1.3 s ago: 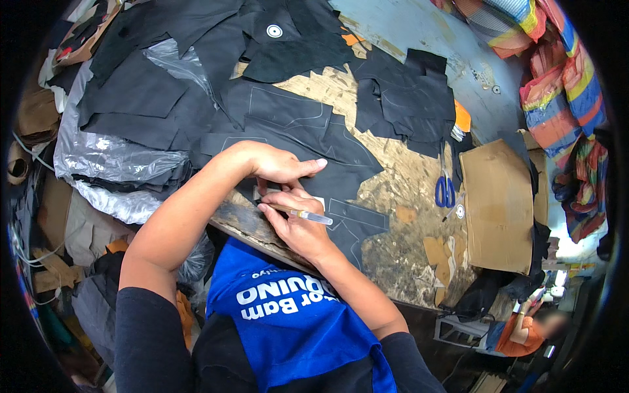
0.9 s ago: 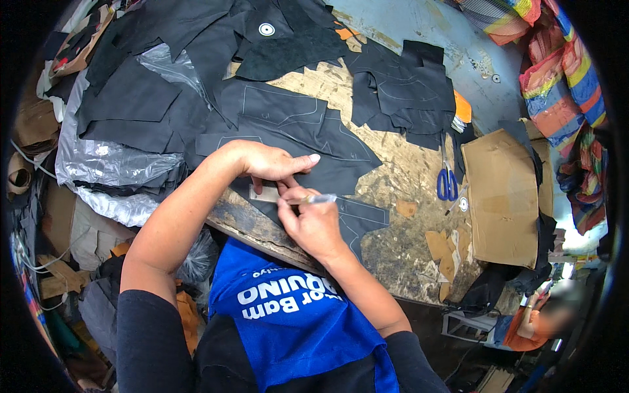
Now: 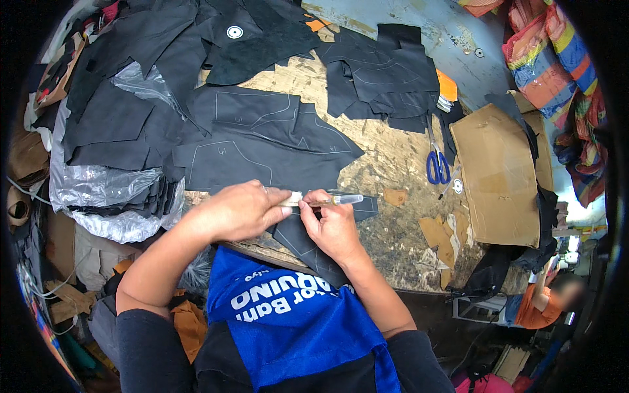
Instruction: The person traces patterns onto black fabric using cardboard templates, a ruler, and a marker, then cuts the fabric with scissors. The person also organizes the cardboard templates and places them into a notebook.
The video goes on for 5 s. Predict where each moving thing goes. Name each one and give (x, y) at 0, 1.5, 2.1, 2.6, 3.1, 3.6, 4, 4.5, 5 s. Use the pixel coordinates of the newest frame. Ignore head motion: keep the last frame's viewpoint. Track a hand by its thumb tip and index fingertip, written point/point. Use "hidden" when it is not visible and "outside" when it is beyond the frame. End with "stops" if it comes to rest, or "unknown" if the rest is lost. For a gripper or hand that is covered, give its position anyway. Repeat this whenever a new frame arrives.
marking pen: (332, 200) (362, 206) (551, 212) (524, 205) (327, 219) (348, 229) (349, 223) (361, 220) (356, 225)
ruler-like cardboard strip: (275, 197) (259, 211) (232, 196) (296, 165) (285, 205) (307, 207) (311, 194) (310, 194) (303, 193)
black fabric piece with angular outlines: (313, 231) (313, 228) (497, 139) hidden hidden hidden hidden hidden hidden
pointed black fabric piece with outlines: (265, 140) (265, 140) (265, 140) (272, 141) (268, 172) (277, 157) stops
left hand: (287, 214)/(283, 193) (245, 222)/(246, 204) (220, 209)/(222, 199) (278, 174)/(259, 127) (232, 192)/(220, 155) (249, 140)/(247, 99) (300, 225)/(306, 202) (327, 258)/(325, 215) (315, 245)/(319, 213)
right hand: (304, 203)/(307, 205) (347, 189)/(350, 176) (528, 157)/(534, 146) (530, 168)/(537, 167) (318, 209)/(316, 199) (334, 220)/(338, 209) (340, 206)/(343, 193) (346, 203)/(350, 193) (339, 208)/(343, 200)

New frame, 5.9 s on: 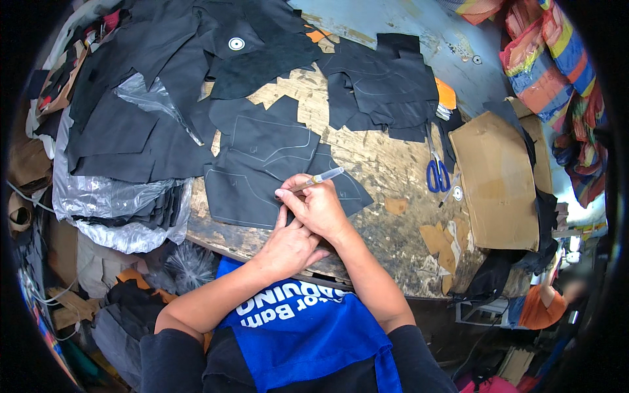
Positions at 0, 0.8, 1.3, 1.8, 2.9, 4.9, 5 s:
marking pen: (314, 181) (382, 217) (376, 219) (320, 212) (337, 211) (400, 141) (386, 131)
ruler-like cardboard strip: hidden (307, 205) (311, 209) (302, 201) (286, 234) (300, 217) (300, 216)
left hand: (326, 255)/(325, 226) (321, 253)/(324, 219) (329, 223)/(329, 205) (357, 179)/(335, 193) (308, 292)/(308, 257) (315, 274)/(315, 235) (314, 273)/(314, 234)
right hand: (280, 192)/(285, 190) (348, 209)/(350, 212) (348, 211)/(350, 215) (286, 206)/(289, 201) (303, 201)/(305, 201) (419, 128)/(424, 114) (378, 124)/(386, 106)

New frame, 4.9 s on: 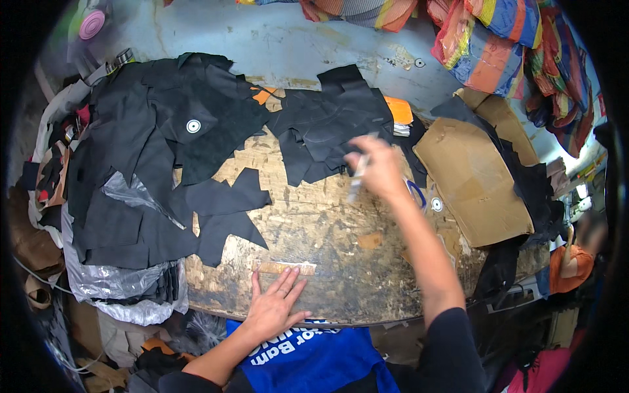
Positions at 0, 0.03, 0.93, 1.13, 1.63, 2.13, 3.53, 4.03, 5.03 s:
marking pen: (358, 175) (343, 170) (327, 179) (351, 279) (306, 343) (384, 264) (353, 297) (341, 269) (357, 287)
ruler-like cardboard strip: (285, 268) (284, 268) (260, 262) (252, 262) (226, 246) (216, 257) (303, 264) (309, 251) (302, 282)
black fabric piece with curved outlines: (334, 123) (334, 123) (321, 135) (325, 221) (304, 268) (320, 268) (261, 270) (264, 261) (263, 251)
left hand: (310, 315)/(302, 281) (309, 314)/(301, 281) (275, 282)/(275, 270) (259, 280)/(264, 269) (220, 257)/(218, 244) (209, 268)/(202, 267) (293, 249)/(299, 232) (277, 258)/(275, 235) (340, 338)/(335, 301)
right hand: (372, 157)/(374, 141) (334, 165)/(337, 145) (327, 166)/(323, 160) (341, 272)/(336, 267) (284, 329)/(282, 319) (379, 251)/(382, 242) (339, 286)/(340, 280) (332, 267)/(334, 256) (341, 278)/(346, 272)

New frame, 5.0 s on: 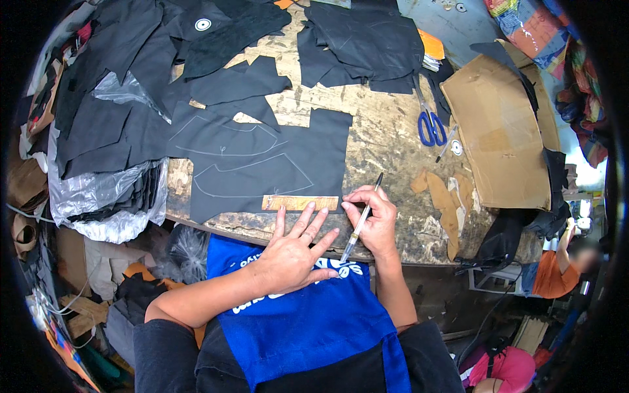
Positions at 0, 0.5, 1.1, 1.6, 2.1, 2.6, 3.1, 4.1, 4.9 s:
marking pen: (362, 218) (360, 218) (344, 215) (400, 211) (404, 195) (371, 159) (366, 112) (360, 179) (396, 160)
ruler-like cardboard strip: (300, 202) (324, 166) (332, 149) (333, 149) (334, 149) (334, 147) (336, 149) hidden (334, 148)
left hand: (334, 276)/(334, 230) (331, 193)/(332, 182) (329, 172)/(331, 130) unknown
right hand: (345, 204)/(352, 198) (349, 202)/(347, 197) (336, 207)/(334, 194) (389, 193)/(374, 179) (373, 180)/(373, 175) (335, 166)/(336, 167) (337, 120)/(339, 122) (344, 166)/(347, 164) (359, 152)/(358, 154)

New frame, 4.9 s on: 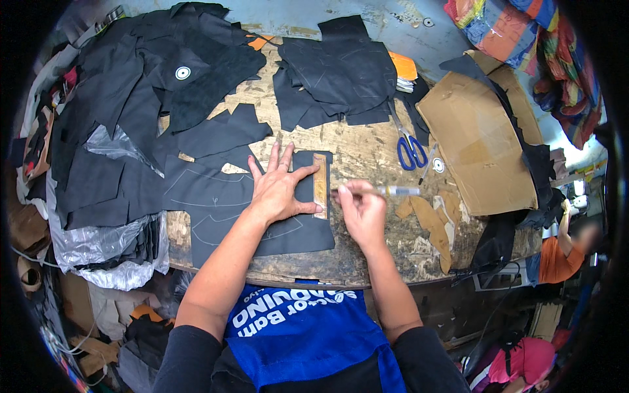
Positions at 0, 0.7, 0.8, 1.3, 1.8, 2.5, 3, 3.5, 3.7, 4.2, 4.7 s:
marking pen: (378, 191) (343, 140) (352, 144) (349, 224) (358, 167) (318, 201) (413, 225) (363, 242) (370, 225) (386, 198) (374, 188)
ruler-like cardboard strip: (319, 186) (320, 186) (320, 186) (320, 186) (298, 186) (305, 179) (393, 194) hidden hidden hidden hidden
small tan cardboard template: hidden hidden hidden hidden hidden hidden hidden (356, 195) (361, 188) (350, 185) (295, 192)
right hand: (342, 188)/(341, 190) (322, 147)/(323, 149) (329, 147)/(332, 149) (330, 216)/(335, 214) (327, 164)/(330, 165) (311, 182)/(315, 173) (387, 206)/(399, 194) (355, 220)/(360, 213) (354, 204)/(364, 197) (348, 181)/(360, 172) (341, 177)/(340, 172)

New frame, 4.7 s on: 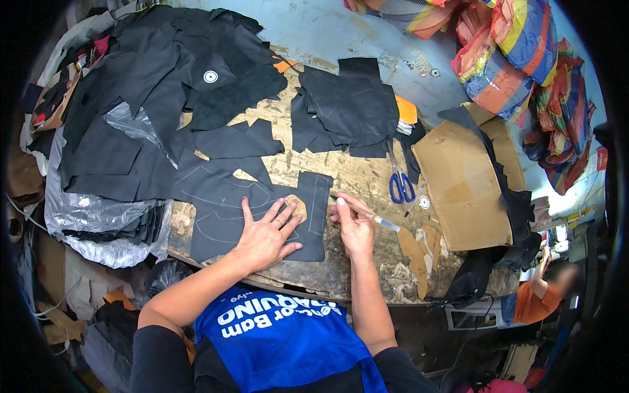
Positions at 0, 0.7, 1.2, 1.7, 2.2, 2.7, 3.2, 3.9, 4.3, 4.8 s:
marking pen: (366, 213) (332, 202) (319, 185) (316, 179) (334, 189) (323, 229) (356, 228) (342, 215) (369, 235) (359, 243)
small tan cardboard template: (295, 207) (297, 206) (295, 209) (296, 209) (296, 208) (296, 207) (295, 211) (282, 248) (297, 256) (303, 253)
left hand: (299, 245)/(299, 217) (299, 241)/(287, 192) (299, 218)/(279, 180) (299, 220)/(293, 204) (299, 220)/(290, 205) (296, 217)/(289, 206) (295, 217)/(286, 209) (279, 276)/(272, 248) (300, 300)/(302, 271) (315, 308)/(313, 264)
right hand: (338, 200)/(337, 196) (306, 212)/(309, 215) (294, 196)/(297, 198) (289, 190)/(291, 191) (309, 194)/(312, 197) (298, 223)/(304, 221) (322, 222)/(321, 223) (312, 206)/(311, 206) (344, 225)/(342, 222) (331, 230)/(331, 229)

